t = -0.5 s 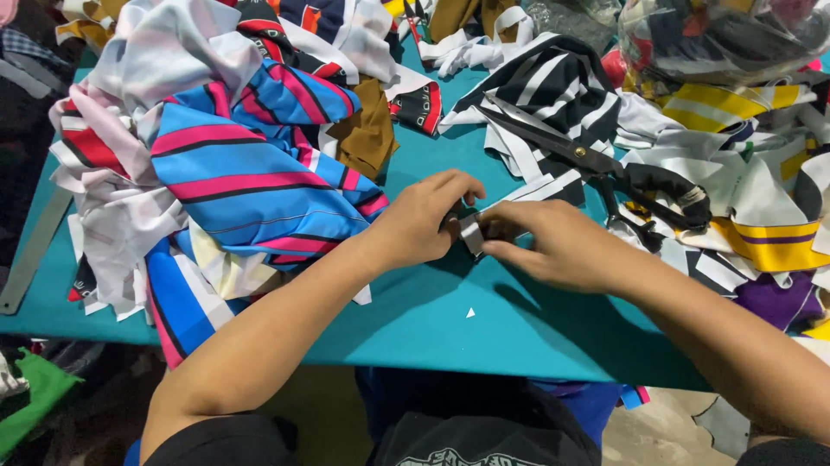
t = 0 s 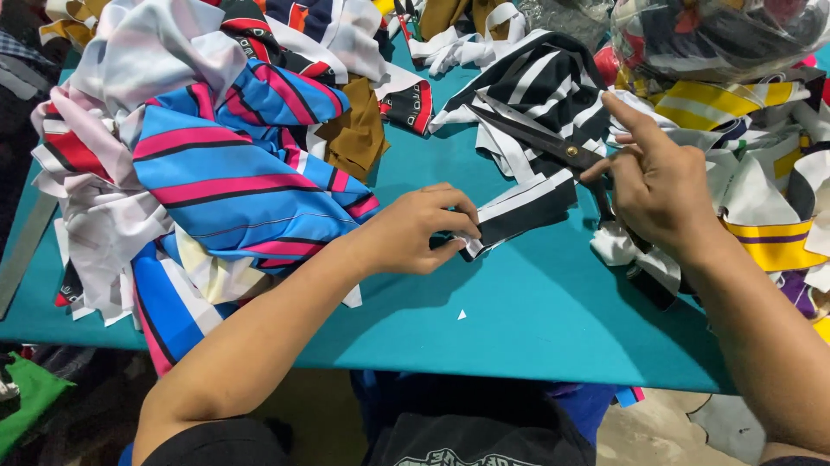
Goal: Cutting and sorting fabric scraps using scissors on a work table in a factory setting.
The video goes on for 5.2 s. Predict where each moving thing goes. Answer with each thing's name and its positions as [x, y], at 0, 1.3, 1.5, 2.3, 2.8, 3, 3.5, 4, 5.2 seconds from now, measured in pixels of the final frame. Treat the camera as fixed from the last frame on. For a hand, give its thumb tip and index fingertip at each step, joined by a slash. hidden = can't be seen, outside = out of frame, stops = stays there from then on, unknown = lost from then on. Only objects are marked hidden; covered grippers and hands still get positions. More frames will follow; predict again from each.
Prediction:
black fabric strip with white edging: [519, 214] [508, 233] [510, 234] [509, 234] [520, 229] [531, 223] [535, 220] [526, 224] [520, 250]
left hand: [464, 245]/[475, 242] [468, 244]/[467, 235] [469, 244]/[468, 233] [470, 236]/[466, 229] [477, 251]/[472, 245] [479, 262]/[474, 252] [490, 303]/[517, 269] [496, 267]/[491, 260] [502, 270]/[497, 246]
right hand: [619, 152]/[601, 104] [549, 211]/[561, 215] [551, 210]/[554, 201] [554, 211]/[564, 216] [563, 201]/[560, 195] [574, 191]/[571, 182] [570, 183]/[567, 174] [550, 190]/[552, 183] [516, 268]/[504, 232]

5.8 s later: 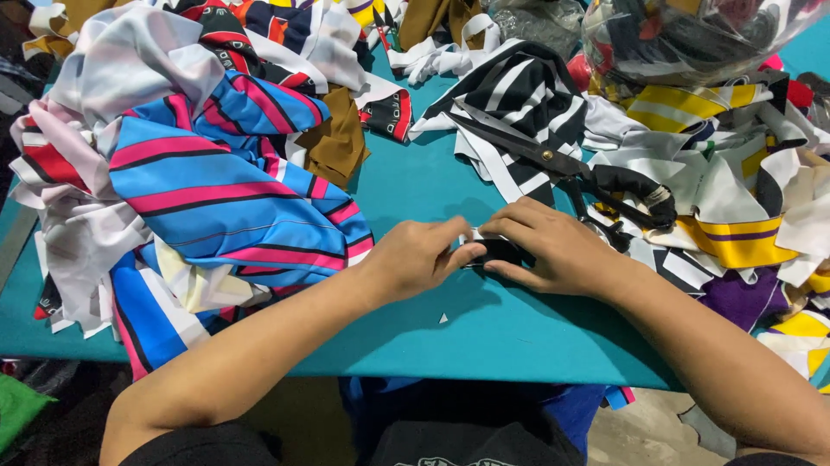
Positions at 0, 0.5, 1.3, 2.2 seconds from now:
black fabric strip with white edging: [497, 249] [490, 249] [490, 257] [479, 245]
left hand: [480, 249]/[461, 246] [414, 231]/[424, 247] [478, 246]/[469, 242] [469, 241]/[464, 236]
right hand: [488, 266]/[483, 239] [487, 264]/[482, 237] [511, 233]/[528, 243] [487, 259]/[482, 237]

